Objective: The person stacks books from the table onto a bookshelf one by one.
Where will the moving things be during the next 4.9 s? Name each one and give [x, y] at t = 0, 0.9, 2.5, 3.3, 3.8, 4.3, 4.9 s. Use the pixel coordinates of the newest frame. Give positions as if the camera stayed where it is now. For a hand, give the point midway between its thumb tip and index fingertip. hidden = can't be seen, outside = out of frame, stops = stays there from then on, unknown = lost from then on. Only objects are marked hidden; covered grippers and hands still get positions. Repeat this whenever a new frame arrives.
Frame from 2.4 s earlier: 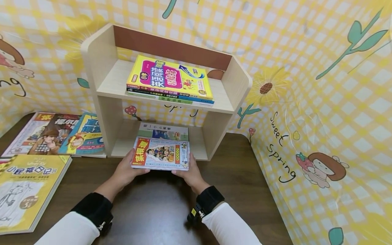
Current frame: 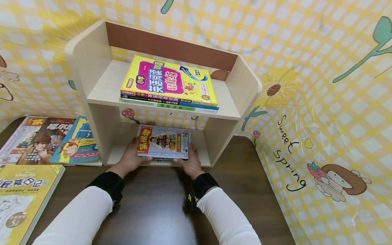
yellow Diary of a Wimpy Kid book: [18, 202] [18, 202] [15, 202] [21, 200] [25, 199] [89, 194] [152, 176]
left hand: [143, 146] [137, 150] outside unknown
right hand: [176, 150] [180, 153] [177, 194] [180, 194] [177, 194] [171, 191] [168, 182]

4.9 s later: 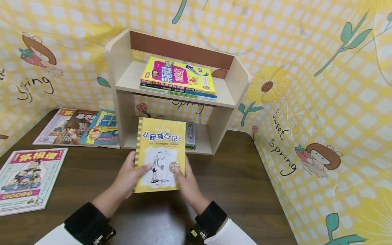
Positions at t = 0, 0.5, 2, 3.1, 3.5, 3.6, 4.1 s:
yellow Diary of a Wimpy Kid book: [160, 154] [169, 157] [173, 170] [174, 125] [171, 102] [172, 98] hidden
left hand: [142, 158] [150, 156] [147, 161] [141, 129] [139, 106] [141, 101] unknown
right hand: [174, 158] [182, 156] [191, 154] [208, 128] [200, 117] [201, 113] unknown

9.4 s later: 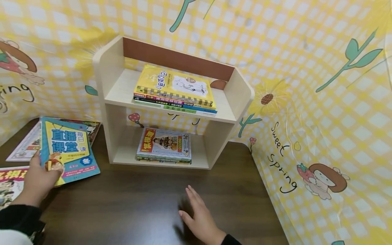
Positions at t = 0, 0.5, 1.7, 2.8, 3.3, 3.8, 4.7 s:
blue book with yellow TV graphic: [68, 150] [58, 178] [161, 174] [173, 197] [174, 203] [172, 197] [170, 175]
left hand: [49, 161] [39, 187] [144, 184] [140, 181] [143, 192] [140, 188] [135, 180]
right hand: [176, 197] [171, 192] [178, 173] [189, 180] [185, 181] [186, 172] [204, 159]

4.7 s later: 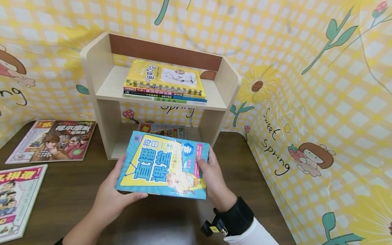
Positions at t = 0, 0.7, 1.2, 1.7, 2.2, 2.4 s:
blue book with yellow TV graphic: [164, 165] [160, 138] [158, 108] [162, 91] [163, 86] hidden
left hand: [131, 171] [123, 147] [123, 115] [127, 94] [140, 92] unknown
right hand: [197, 148] [191, 146] [190, 118] [191, 101] [190, 94] unknown

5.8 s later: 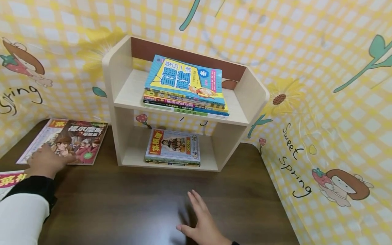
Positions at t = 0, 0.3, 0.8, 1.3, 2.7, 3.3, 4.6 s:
brown Sherlock Holmes book: [77, 142] [77, 142] [77, 144] [85, 139] [160, 182] [183, 162] [178, 188]
left hand: [58, 151] [58, 152] [52, 155] [62, 151] [138, 201] [164, 181] [152, 167]
right hand: [176, 205] [177, 209] [179, 211] [180, 212] [181, 180] [199, 169] [197, 169]

